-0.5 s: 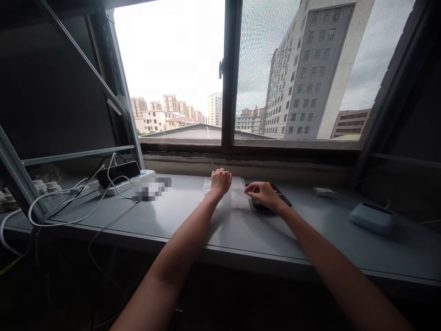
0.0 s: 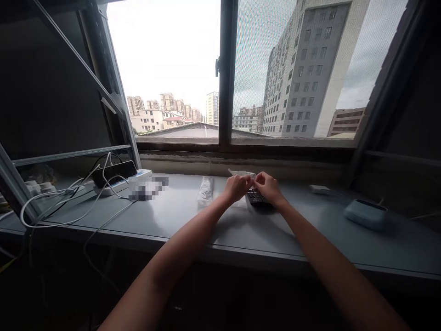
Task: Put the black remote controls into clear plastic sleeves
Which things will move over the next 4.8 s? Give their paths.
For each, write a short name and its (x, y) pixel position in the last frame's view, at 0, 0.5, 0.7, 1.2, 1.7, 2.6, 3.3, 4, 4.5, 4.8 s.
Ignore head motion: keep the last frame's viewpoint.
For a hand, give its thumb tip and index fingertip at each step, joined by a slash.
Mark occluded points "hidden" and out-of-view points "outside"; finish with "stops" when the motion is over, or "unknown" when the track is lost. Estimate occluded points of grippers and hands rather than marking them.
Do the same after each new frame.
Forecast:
clear plastic sleeve: (243, 176) (252, 172) (257, 177) (251, 176) (246, 177) (230, 175) (222, 173) (234, 175) (232, 172) (223, 170)
left hand: (253, 181)/(250, 188) (253, 187)/(252, 191) (253, 187)/(250, 191) (253, 189)/(251, 194) (237, 165)/(243, 171) (225, 166)/(224, 168) (204, 158)/(208, 162) (233, 163)/(239, 170) (232, 159)/(240, 166) (216, 160)/(229, 165)
right hand: (250, 180)/(257, 182) (263, 182)/(259, 175) (261, 181)/(257, 173) (263, 185)/(259, 172) (255, 181)/(245, 170) (253, 185)/(244, 176) (252, 185)/(242, 179) (252, 184)/(243, 175) (252, 186)/(243, 175) (246, 187)/(242, 174)

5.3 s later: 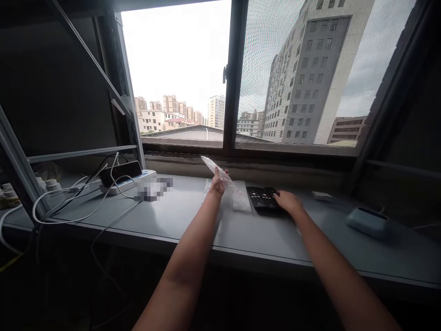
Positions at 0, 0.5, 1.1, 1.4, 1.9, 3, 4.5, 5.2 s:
clear plastic sleeve: (218, 173) (215, 176) (207, 177) (206, 178) (210, 177) (218, 174) (240, 184) (242, 183)
black remote control: (275, 194) (277, 196) (249, 183) (244, 189) (244, 189) (241, 188) (242, 187) (243, 185)
left hand: (216, 166)/(224, 168) (210, 168)/(220, 169) (199, 176)/(211, 171) (199, 177)/(210, 172) (202, 172)/(215, 170) (218, 170)/(229, 169) (227, 169)/(238, 170) (230, 171)/(244, 171)
right hand: (276, 195)/(276, 197) (278, 201)/(280, 199) (254, 190)/(249, 182) (253, 197)/(246, 189) (252, 199)/(246, 189) (249, 204)/(242, 177) (249, 200)/(241, 186) (249, 195)/(244, 182)

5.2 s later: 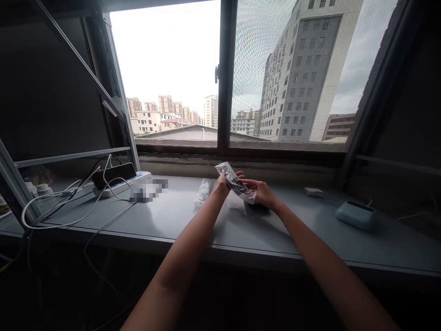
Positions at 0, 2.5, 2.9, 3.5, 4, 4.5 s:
clear plastic sleeve: (236, 182) (214, 191) (207, 194) (206, 191) (196, 190) (200, 192)
black remote control: (237, 184) (215, 190) (208, 192) (208, 189) (198, 188) (202, 189)
clear plastic sleeve: (234, 195) (234, 195) (234, 195) (234, 195) (236, 192) (240, 180)
left hand: (224, 171)/(238, 170) (216, 177)/(214, 175) (223, 176)/(223, 176) (216, 190)/(216, 182) (214, 181)/(207, 175) (257, 185)/(248, 191)
right hand: (243, 193)/(238, 181) (239, 205)/(236, 207) (238, 204)/(235, 207) (239, 203)/(236, 206) (240, 197)/(241, 199) (255, 187)/(255, 188)

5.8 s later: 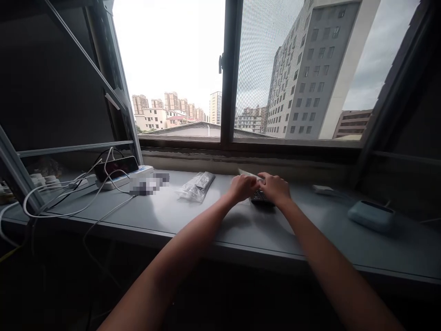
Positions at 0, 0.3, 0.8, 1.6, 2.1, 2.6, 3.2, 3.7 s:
clear plastic sleeve: (251, 177) (250, 174) (249, 173) (247, 167) (248, 167) (243, 168) (221, 166) (222, 166)
left hand: (256, 183)/(253, 189) (261, 185)/(257, 191) (237, 159)/(243, 163) (237, 157)/(255, 160) (245, 159)/(254, 164) (238, 158)/(246, 159) (215, 157)/(220, 157) (215, 156)/(219, 156)
right hand: (260, 181)/(259, 175) (257, 184)/(256, 179) (262, 175)/(253, 165) (259, 177)/(255, 164) (259, 178)/(254, 165) (257, 181)/(250, 167) (271, 191)/(270, 187) (265, 194)/(268, 195)

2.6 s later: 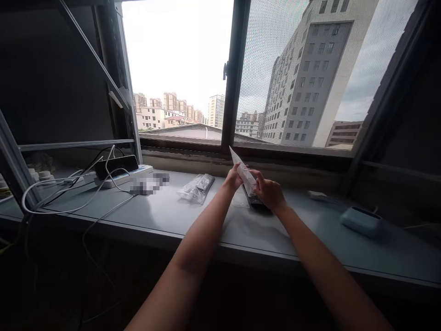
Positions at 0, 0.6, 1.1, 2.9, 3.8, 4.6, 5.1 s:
clear plastic sleeve: (244, 173) (222, 170) (223, 170) (212, 171) hidden (236, 169) (232, 172)
black remote control: hidden (264, 195) (263, 194) (247, 187) (243, 184) (243, 174) (235, 177)
left hand: (239, 163)/(247, 164) (216, 160)/(221, 161) (217, 160)/(221, 160) (204, 163)/(213, 162) unknown
right hand: (257, 185)/(251, 172) (270, 195)/(268, 192) (264, 198)/(267, 199) (254, 195)/(246, 186) (246, 199)/(240, 177) (248, 185)/(245, 173) (244, 192)/(242, 172)

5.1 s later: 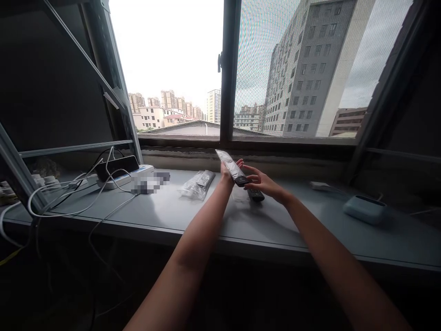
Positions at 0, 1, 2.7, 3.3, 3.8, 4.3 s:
clear plastic sleeve: (232, 167) (236, 176) (232, 167) (219, 183) (217, 186) (215, 186)
black remote control: (235, 172) (238, 177) (232, 168) (221, 181) (218, 183) (216, 184)
left hand: (222, 161)/(234, 158) (231, 165)/(239, 164) (228, 163)/(228, 166) (222, 174)/(223, 173) (217, 180)/(220, 180) (233, 183)/(230, 177)
right hand: (243, 186)/(241, 166) (243, 189)/(239, 174) (247, 184)/(239, 181) (236, 206)/(233, 200) (239, 197)/(235, 192) (242, 193)/(240, 196)

